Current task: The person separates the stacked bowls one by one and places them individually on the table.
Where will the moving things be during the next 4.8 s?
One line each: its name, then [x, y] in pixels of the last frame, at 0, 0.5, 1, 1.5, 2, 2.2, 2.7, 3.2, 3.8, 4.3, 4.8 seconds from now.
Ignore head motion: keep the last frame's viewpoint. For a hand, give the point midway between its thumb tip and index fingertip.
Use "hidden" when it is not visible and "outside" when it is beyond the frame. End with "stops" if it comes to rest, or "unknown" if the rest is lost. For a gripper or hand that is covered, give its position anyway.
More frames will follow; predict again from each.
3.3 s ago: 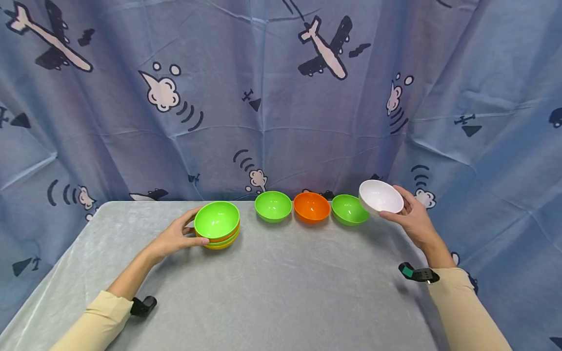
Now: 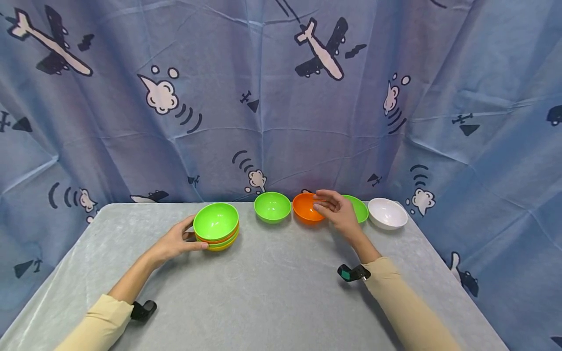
green bowl: [216, 222] [216, 222] [216, 222] [216, 222] [216, 222] [215, 222] [216, 222] [229, 207] [268, 221] [283, 234] [279, 245]
right hand: [325, 200] [284, 205] [256, 209] [242, 218] [233, 219] [232, 219] [232, 219] [247, 205] [284, 219] [299, 232] [295, 243]

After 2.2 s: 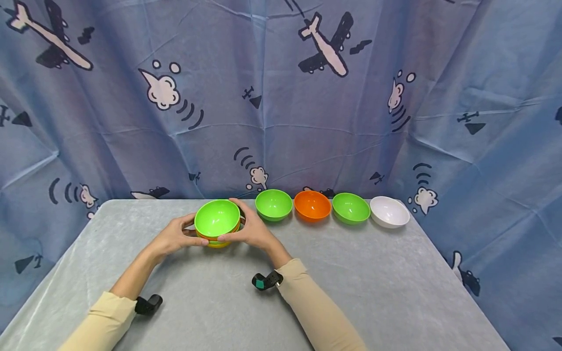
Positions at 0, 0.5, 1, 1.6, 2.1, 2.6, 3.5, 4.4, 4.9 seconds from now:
green bowl: [217, 219] [217, 219] [231, 205] [271, 219] [285, 232] [281, 243] stops
right hand: [234, 217] [234, 217] [249, 203] [286, 217] [301, 230] [297, 241] [304, 232] [275, 205] [249, 210]

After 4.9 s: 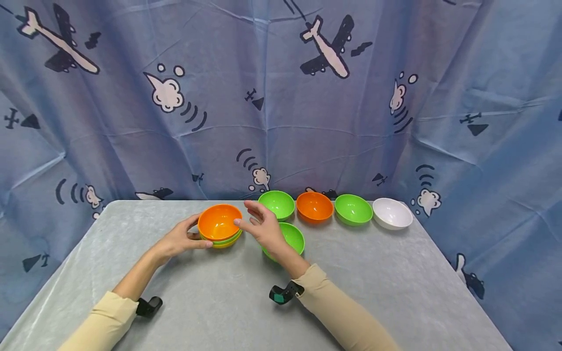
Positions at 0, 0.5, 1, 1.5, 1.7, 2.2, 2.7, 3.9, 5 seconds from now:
orange bowl: [220, 223] [220, 223] [220, 222] [220, 223] [220, 223] [223, 216] [227, 207] [307, 208] [329, 237]
right hand: [251, 211] [239, 215] [236, 220] [234, 222] [233, 221] [235, 215] [245, 206] [322, 208] [343, 236]

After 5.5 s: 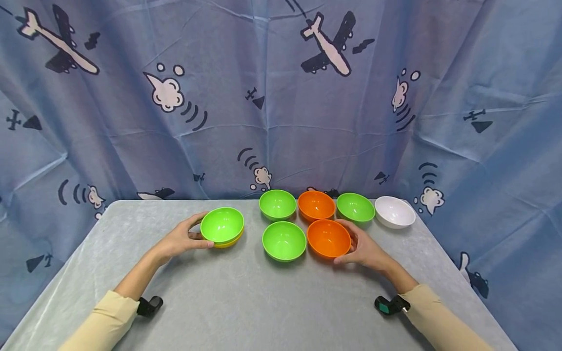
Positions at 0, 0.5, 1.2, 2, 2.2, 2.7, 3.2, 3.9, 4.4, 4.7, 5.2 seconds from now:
green bowl: [222, 225] [222, 225] [222, 225] [222, 225] [222, 225] [222, 225] [222, 225] [222, 224] [223, 223] [222, 217] [228, 210]
right hand: [343, 239] [355, 235] [328, 209] [248, 218] [243, 218] [239, 219] [236, 214] [236, 223] [235, 222] [236, 216] [244, 209]

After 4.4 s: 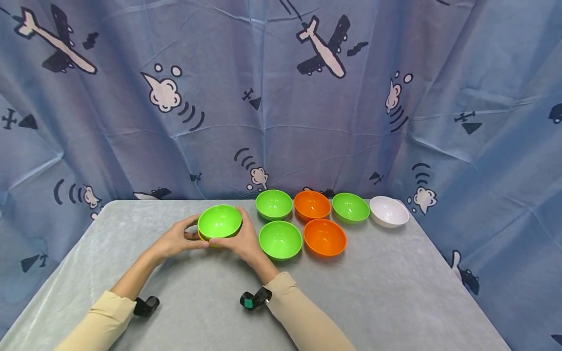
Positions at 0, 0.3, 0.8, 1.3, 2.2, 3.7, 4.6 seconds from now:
green bowl: [220, 222] [219, 216] [225, 209] [245, 207] [304, 206] [372, 240] [370, 242]
right hand: [232, 221] [233, 216] [241, 209] [261, 205] [319, 204] [384, 239] [382, 242]

